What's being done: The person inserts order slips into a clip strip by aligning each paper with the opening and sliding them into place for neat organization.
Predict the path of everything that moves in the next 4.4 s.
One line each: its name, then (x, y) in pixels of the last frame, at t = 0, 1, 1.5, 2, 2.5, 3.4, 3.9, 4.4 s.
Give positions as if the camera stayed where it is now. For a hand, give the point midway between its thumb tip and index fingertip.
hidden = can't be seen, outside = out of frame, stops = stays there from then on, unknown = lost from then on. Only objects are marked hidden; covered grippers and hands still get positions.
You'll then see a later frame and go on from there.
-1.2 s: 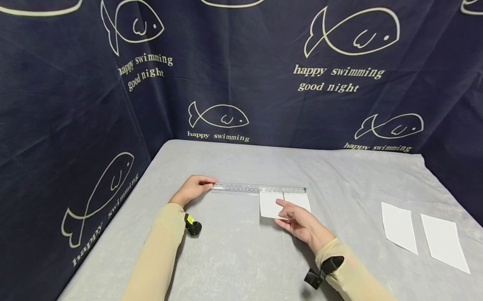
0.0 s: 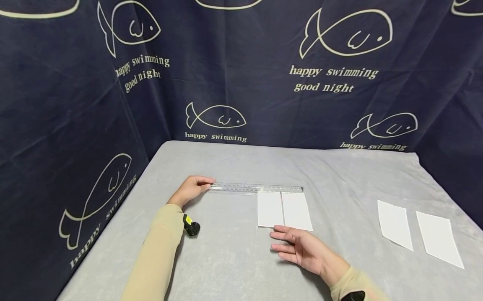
right hand: (284, 235) (306, 225) (327, 218) (348, 216) (367, 214) (388, 215) (399, 217) (409, 218)

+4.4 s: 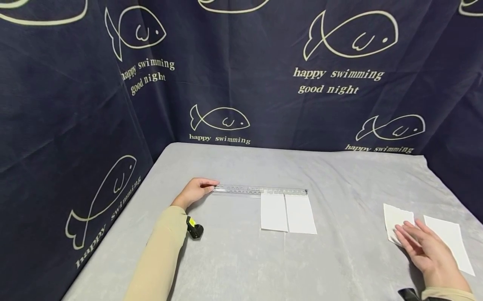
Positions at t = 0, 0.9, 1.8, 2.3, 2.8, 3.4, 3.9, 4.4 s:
right hand: (416, 223) (421, 225) (407, 234) (413, 231) (417, 231) (422, 233) (417, 232) unknown

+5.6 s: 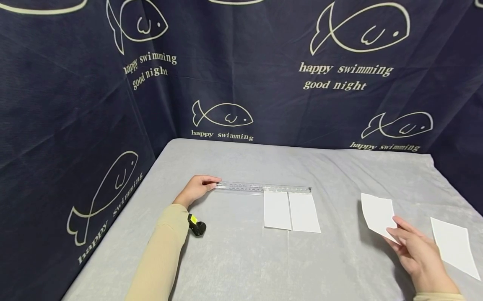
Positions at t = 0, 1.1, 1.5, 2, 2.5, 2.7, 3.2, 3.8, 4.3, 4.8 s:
white paper order slip: (379, 217) (362, 213) (354, 213) (348, 214) (341, 213) (339, 214) (330, 213) (323, 211) (317, 211) (308, 210)
right hand: (396, 226) (379, 222) (371, 222) (365, 222) (358, 221) (356, 221) (346, 219) (340, 218) (332, 217) (324, 217)

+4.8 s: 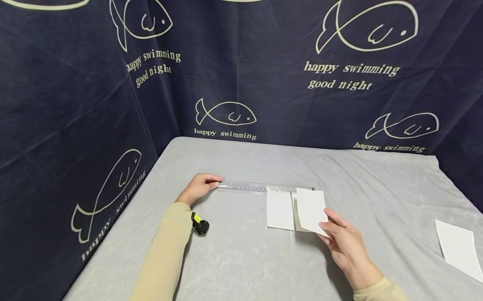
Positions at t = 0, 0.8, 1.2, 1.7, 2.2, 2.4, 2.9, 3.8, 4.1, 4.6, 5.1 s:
white paper order slip: (312, 211) (303, 211) (299, 210) (293, 209) (287, 206) (284, 205) (279, 204) (270, 205) (265, 205) (261, 204) (254, 204)
right hand: (328, 217) (318, 216) (316, 217) (310, 216) (303, 212) (300, 212) (294, 210) (285, 211) (279, 211) (275, 210) (269, 210)

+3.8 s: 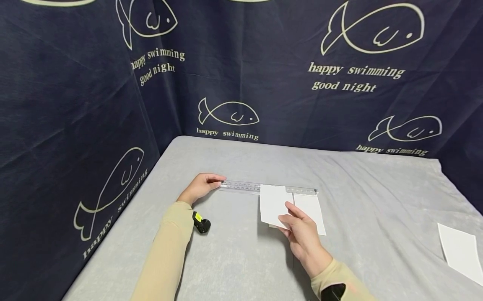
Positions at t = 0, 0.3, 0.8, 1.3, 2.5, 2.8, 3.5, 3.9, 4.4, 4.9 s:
white paper order slip: (273, 206) (268, 205) (264, 205) (257, 205) (244, 205) (241, 206) (236, 206) (232, 206) (227, 204) (226, 202)
right hand: (288, 212) (282, 212) (278, 211) (271, 211) (258, 212) (254, 212) (249, 213) (245, 212) (240, 210) (239, 210)

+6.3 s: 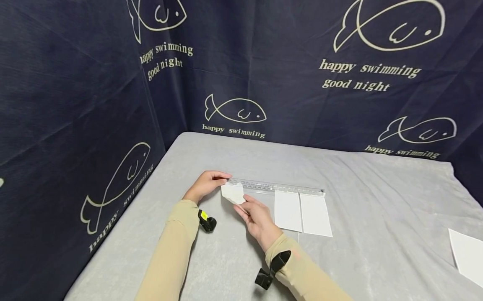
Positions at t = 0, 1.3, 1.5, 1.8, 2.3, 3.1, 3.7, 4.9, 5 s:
white paper order slip: (232, 194) (238, 195) (238, 195) (240, 195) (243, 195) (247, 195) (250, 196) (253, 196) (254, 196)
right hand: (245, 202) (249, 203) (250, 204) (251, 204) (253, 204) (258, 205) (262, 206) stops

